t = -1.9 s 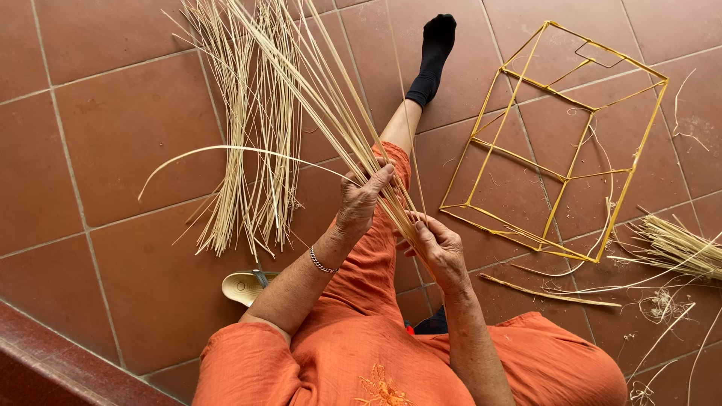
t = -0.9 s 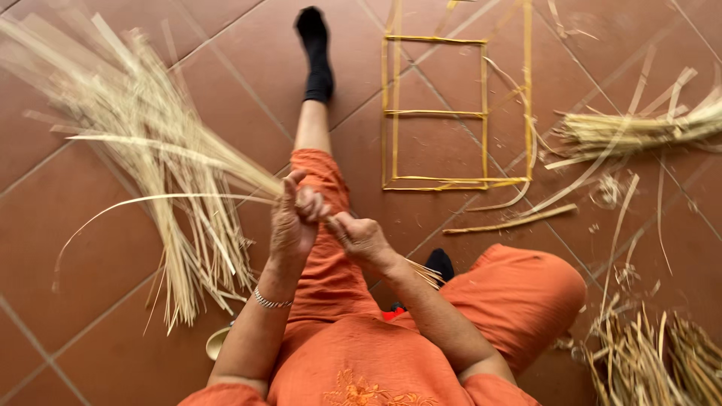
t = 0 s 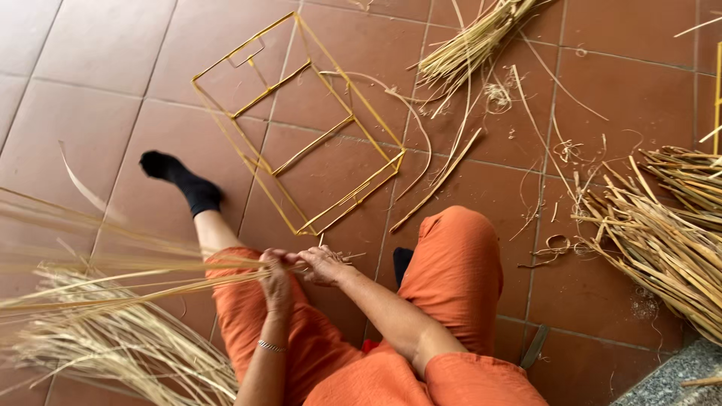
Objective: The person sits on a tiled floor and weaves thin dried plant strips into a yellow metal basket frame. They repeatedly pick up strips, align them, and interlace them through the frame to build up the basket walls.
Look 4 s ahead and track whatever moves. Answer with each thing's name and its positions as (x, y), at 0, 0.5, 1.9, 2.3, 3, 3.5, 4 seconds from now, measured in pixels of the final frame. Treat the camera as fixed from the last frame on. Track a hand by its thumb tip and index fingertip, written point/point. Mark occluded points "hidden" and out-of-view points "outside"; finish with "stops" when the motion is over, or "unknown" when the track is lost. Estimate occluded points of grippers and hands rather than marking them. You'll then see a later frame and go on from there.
yellow metal basket frame: (300, 124) (300, 124) hidden (188, 114) (232, 137) (236, 176) (250, 184)
small bundle of thin strips: (158, 271) (153, 260) outside outside outside (79, 327) (114, 326)
left hand: (269, 248)/(282, 250) (200, 246)/(212, 253) (43, 259)/(42, 233) (43, 322)/(57, 307) (47, 316)/(77, 313) (124, 307)/(139, 299) (167, 313)/(178, 306)
right hand: (310, 271)/(300, 255) (306, 242)/(319, 210) unknown

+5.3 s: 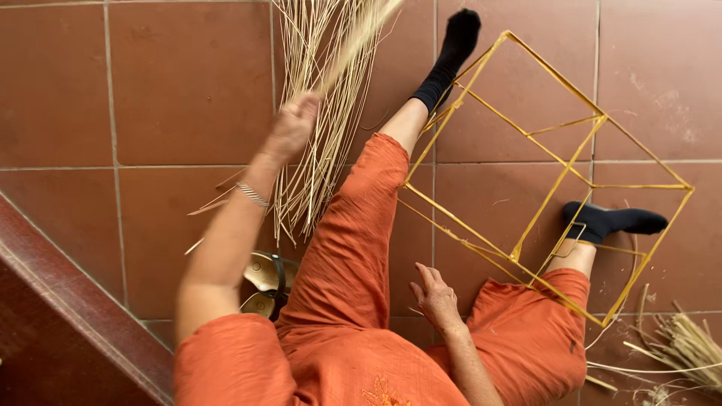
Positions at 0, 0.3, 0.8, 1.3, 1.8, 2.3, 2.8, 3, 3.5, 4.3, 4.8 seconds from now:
yellow metal basket frame: (544, 180) (544, 180) (544, 180) (544, 180) (544, 180) (544, 180) (544, 180) (544, 180) (507, 146) (513, 134) (567, 185)
small bundle of thin strips: (344, 56) (416, 81) (296, 90) (359, 74) (401, 84) (380, 88) (388, 62) stops
short flat dried strip: (598, 382) (598, 382) (598, 382) (598, 382) (598, 382) (598, 382) (598, 382) (598, 382) (593, 348) (599, 371) (575, 337)
left hand: (317, 99)/(325, 108) (376, 135)/(376, 142) (291, 130)/(293, 135) (335, 135)/(341, 142) (370, 131)/(372, 138) (358, 131)/(354, 109) (374, 119)/(378, 119) (387, 129)/(388, 124) (330, 108)/(335, 112) (400, 118)/(399, 118) (536, 297)/(549, 284)
right hand: (413, 288)/(419, 269) (418, 290)/(421, 277) (421, 290)/(424, 279) (422, 289)/(426, 278) (422, 287)/(425, 277) (423, 283)/(427, 274) (424, 272)/(429, 262) (468, 278)/(473, 272) (554, 323)/(557, 320) (571, 339)/(573, 339) (552, 324)/(544, 310)

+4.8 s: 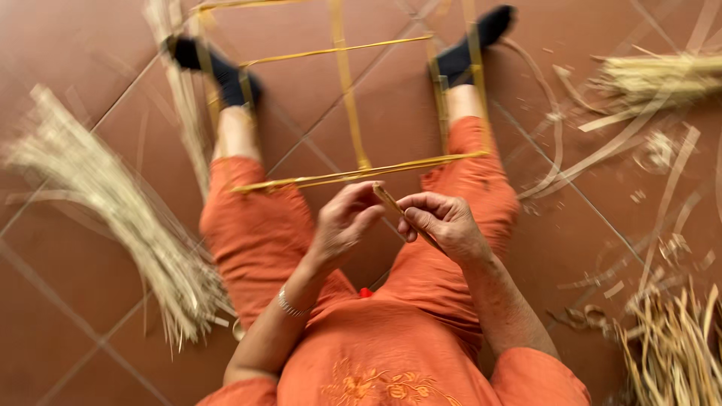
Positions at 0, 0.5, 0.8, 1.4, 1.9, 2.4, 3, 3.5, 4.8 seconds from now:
yellow metal basket frame: (344, 85) (344, 85) (344, 85) (344, 85) (344, 85) (344, 85) (353, 71) (347, 78) (361, 72)
short flat dried strip: (408, 217) (302, 209) (298, 209) (365, 216) (360, 220) (381, 237) (272, 197) (264, 217) (264, 199)
left hand: (373, 207)/(375, 187) (218, 205)/(231, 209) (214, 217)/(226, 222) (258, 241)/(269, 245) (268, 234)/(276, 238) (281, 246)/(275, 235) (248, 189)/(253, 180) (254, 205)/(248, 195) (263, 203)/(249, 186)
right hand: (412, 212)/(401, 206) (412, 201)/(413, 199) (457, 173)/(468, 173) (453, 187)/(433, 187) (470, 225)/(456, 226) (378, 186)/(373, 192) (295, 196)/(292, 191) (289, 230)/(290, 230) (285, 199)/(279, 213)

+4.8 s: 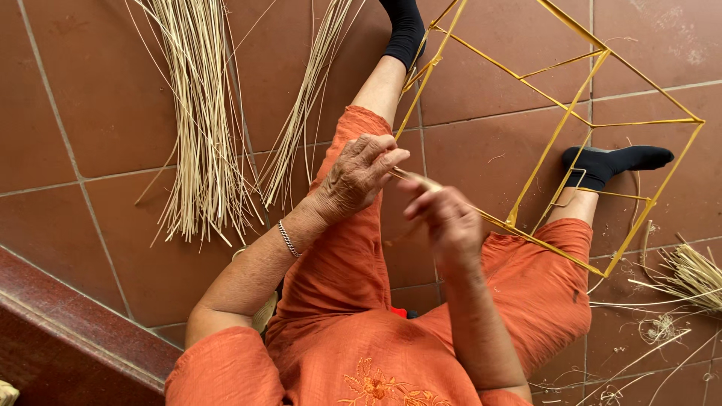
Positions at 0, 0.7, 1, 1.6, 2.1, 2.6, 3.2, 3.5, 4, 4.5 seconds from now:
yellow metal basket frame: (547, 126) (544, 123) (525, 116) (525, 116) (525, 116) (541, 118) (549, 118) (547, 125) (546, 113) (545, 115)
short flat dried strip: (424, 184) (404, 194) (396, 196) (392, 204) (395, 198) (411, 213) (478, 102) (394, 191) (397, 202) (392, 189)
long thin dried strip: hidden hidden hidden (323, 79) (248, 72) (426, 94) (432, 97) (436, 98) (521, 95) (436, 78)
left hand: (391, 174)/(404, 154) (402, 181)/(403, 174) (307, 109)/(308, 108) (314, 136)/(312, 133) (274, 107)/(272, 101) (410, 142)/(406, 142) (403, 165)/(405, 158) (405, 166)/(409, 162) (397, 163)/(398, 164) (407, 152)/(399, 152)
right hand: (439, 197)/(420, 203) (393, 206)/(403, 186) (391, 219)/(388, 207) (391, 234)/(388, 226) (392, 226)/(389, 224) (414, 227)/(407, 228) (500, 140)/(468, 134) (399, 195)/(399, 182) (397, 189)/(404, 180) (390, 190)/(388, 193)

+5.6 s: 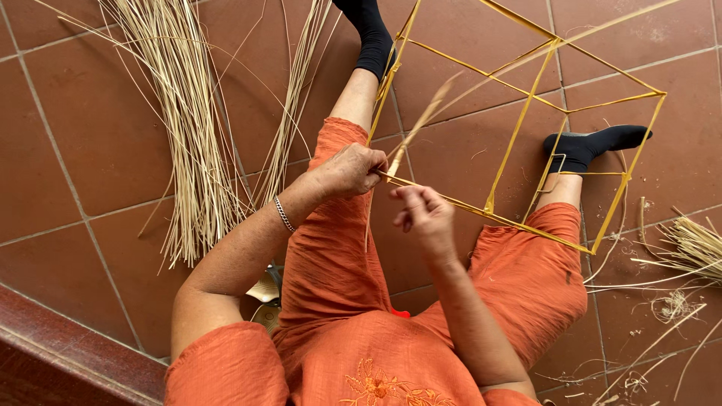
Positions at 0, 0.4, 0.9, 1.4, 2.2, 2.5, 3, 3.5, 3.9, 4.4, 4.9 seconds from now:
yellow metal basket frame: (517, 111) (515, 112) (517, 115) (514, 115) (508, 116) (509, 116) (508, 110) (508, 116) (506, 118) (497, 103) (493, 119)
short flat dried strip: (420, 124) (400, 197) (424, 148) (394, 190) (389, 190) (390, 189) (386, 192) (382, 194) (379, 189) (383, 187) (385, 192)
long thin dried strip: (496, 77) (407, 97) (509, 151) (496, 89) (407, 92) (419, 90) (391, 88) (378, 96) (368, 97) (310, 84) (280, 88)
left hand: (376, 175)/(381, 173) (377, 176)/(386, 157) (386, 182)/(390, 178) (369, 176)/(393, 148) (364, 182)/(388, 140) (365, 180)/(388, 142) (372, 172)/(384, 146) (372, 174)/(380, 160) (371, 173)/(380, 155) (358, 162)/(360, 137) (301, 135)/(292, 145)
right hand: (415, 185)/(404, 180) (409, 196)/(399, 204) (437, 185)/(417, 181) (389, 195)/(392, 193) (386, 195)/(388, 189) (388, 195)/(389, 189) (367, 197)/(370, 198) (366, 197)/(374, 198) (365, 192)/(372, 193) (384, 202)/(386, 196) (379, 216)/(380, 212)

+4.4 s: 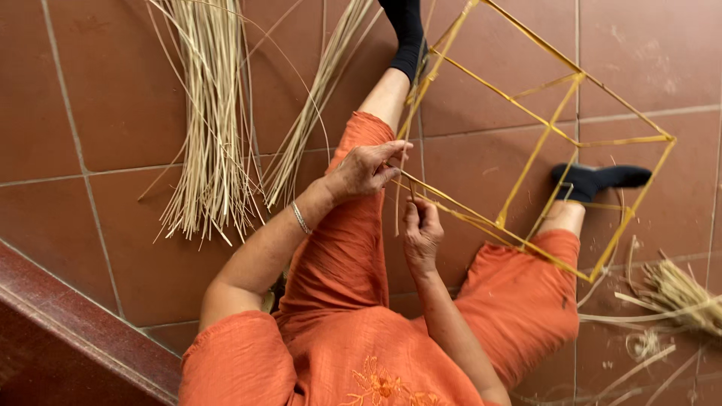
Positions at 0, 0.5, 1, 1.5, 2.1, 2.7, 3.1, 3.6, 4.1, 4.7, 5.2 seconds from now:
yellow metal basket frame: (536, 135) (528, 149) (528, 149) (528, 149) (531, 150) (533, 150) (528, 146) (536, 146) (537, 143) (533, 146) (522, 149)
short flat dried strip: (413, 194) (415, 200) (418, 197) (413, 202) (443, 223) (481, 127) (407, 190) (400, 190) (408, 192) (430, 178) (415, 195)
long thin dried strip: (415, 85) (385, 82) (385, 82) (385, 82) (405, 124) (404, 117) (397, 112) (407, 117) (405, 119) (395, 112) (384, 114)
long thin dried strip: hidden hidden (297, 67) (476, 171) (440, 108) (432, 109) (425, 109) (421, 105) (425, 102) (461, 104) (457, 107)
left hand: (398, 166)/(406, 142) (330, 127)/(319, 135) (305, 96)/(306, 95) (407, 177)/(404, 166) (418, 166)/(417, 161) (414, 177)/(422, 174) (409, 178)/(409, 177) (417, 170)/(417, 167) (414, 172)/(425, 167) (408, 182)/(421, 169) (400, 182)/(407, 184)
right hand: (411, 208)/(414, 203) (406, 221)/(406, 218) (416, 215)/(416, 214) (412, 218)/(416, 218) (455, 203)/(441, 208) (450, 194)/(427, 191) (404, 197)/(405, 194) (394, 200)/(395, 190) (409, 202)/(403, 205) (439, 168)/(453, 176) (411, 208)/(422, 200)

